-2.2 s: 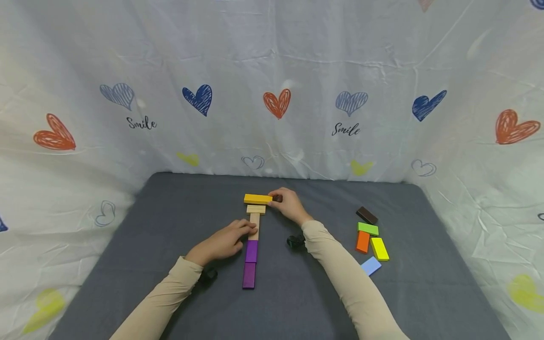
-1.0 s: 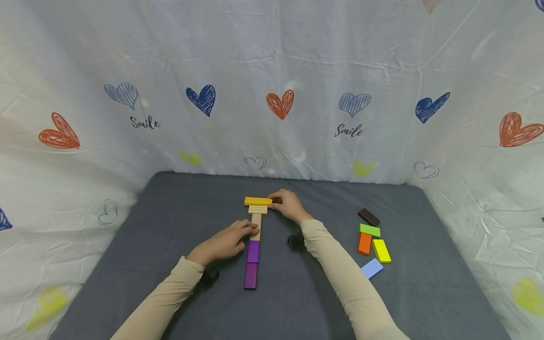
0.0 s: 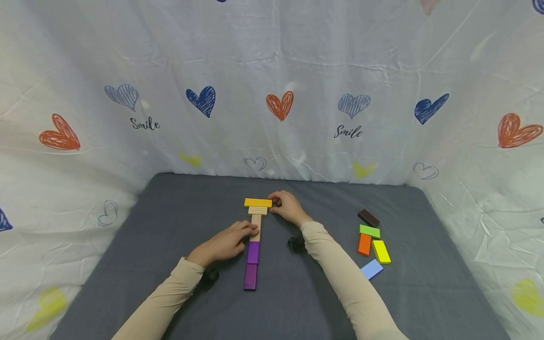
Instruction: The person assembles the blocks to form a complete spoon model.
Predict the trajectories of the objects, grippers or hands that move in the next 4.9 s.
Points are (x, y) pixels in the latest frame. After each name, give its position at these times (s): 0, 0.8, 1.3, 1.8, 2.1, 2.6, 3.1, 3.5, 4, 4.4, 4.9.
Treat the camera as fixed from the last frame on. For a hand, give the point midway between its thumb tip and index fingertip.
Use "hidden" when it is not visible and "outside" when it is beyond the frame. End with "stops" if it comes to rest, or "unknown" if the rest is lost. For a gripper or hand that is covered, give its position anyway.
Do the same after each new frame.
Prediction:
orange block: (365, 245) (365, 245) (365, 245) (365, 245) (365, 245) (365, 245) (365, 245) (364, 244) (364, 244) (359, 240) (334, 229)
right hand: (267, 204) (272, 209) (280, 217) (301, 228) (326, 230) (356, 233) (365, 244) (366, 245) (366, 246) (361, 242) (336, 231)

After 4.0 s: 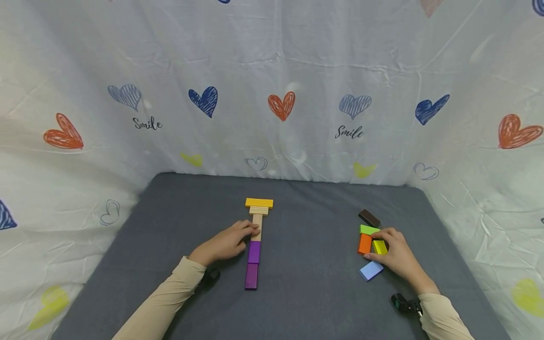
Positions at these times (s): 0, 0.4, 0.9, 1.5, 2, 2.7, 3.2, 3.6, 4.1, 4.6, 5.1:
orange block: (365, 244) (360, 240) (335, 228) (306, 209) (287, 197) (279, 193) (277, 192) stops
right hand: (367, 246) (362, 242) (336, 231) (306, 211) (288, 198) (280, 192) (277, 191) stops

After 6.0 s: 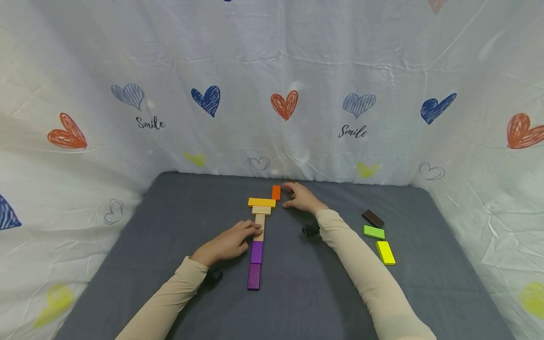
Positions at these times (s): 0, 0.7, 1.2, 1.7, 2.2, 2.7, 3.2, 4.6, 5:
right hand: (281, 195) (312, 217) (365, 218) (383, 246) (385, 251) (386, 251) (386, 238) (380, 223) (375, 218)

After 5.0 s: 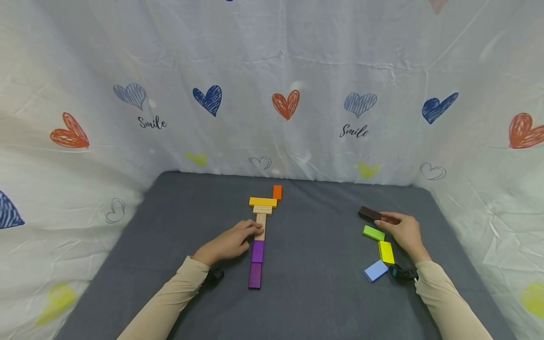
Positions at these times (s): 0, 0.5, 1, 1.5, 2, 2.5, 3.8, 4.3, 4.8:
dark brown block: (370, 214) (330, 202) (288, 191) (271, 191) (266, 193) stops
right hand: (376, 218) (336, 205) (294, 192) (276, 191) (271, 192) (270, 192) (269, 193) (270, 194) (275, 195)

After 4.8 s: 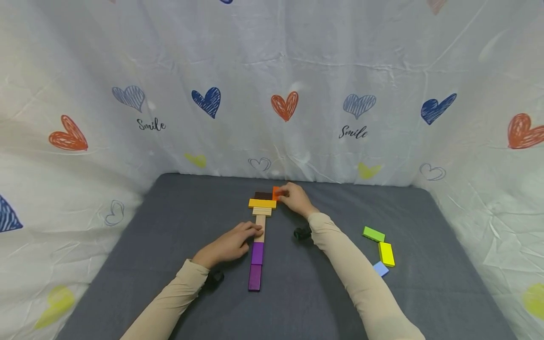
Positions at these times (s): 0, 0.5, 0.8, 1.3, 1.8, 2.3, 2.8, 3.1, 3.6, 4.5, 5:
light blue block: (381, 269) (381, 269) (381, 269) (381, 269) (381, 269) (374, 270) (373, 267) (362, 257) (331, 235) (275, 191) (266, 186)
right hand: (275, 196) (289, 217) (318, 223) (376, 240) (378, 267) (377, 270) (378, 266) (368, 258) (337, 238) (280, 193) (270, 187)

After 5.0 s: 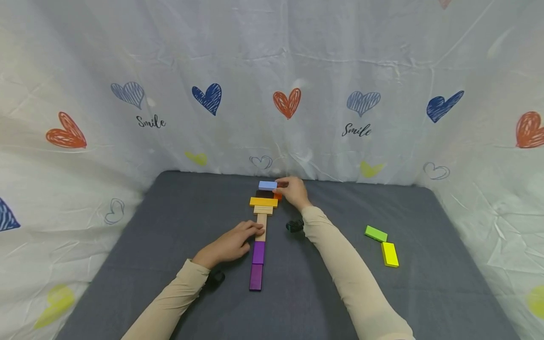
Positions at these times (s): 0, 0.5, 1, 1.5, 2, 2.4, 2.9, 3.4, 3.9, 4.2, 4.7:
right hand: (272, 186) (270, 186) (269, 185) (270, 186) (269, 187) (271, 187) (276, 187) (289, 214) (318, 245) (360, 252) (389, 259)

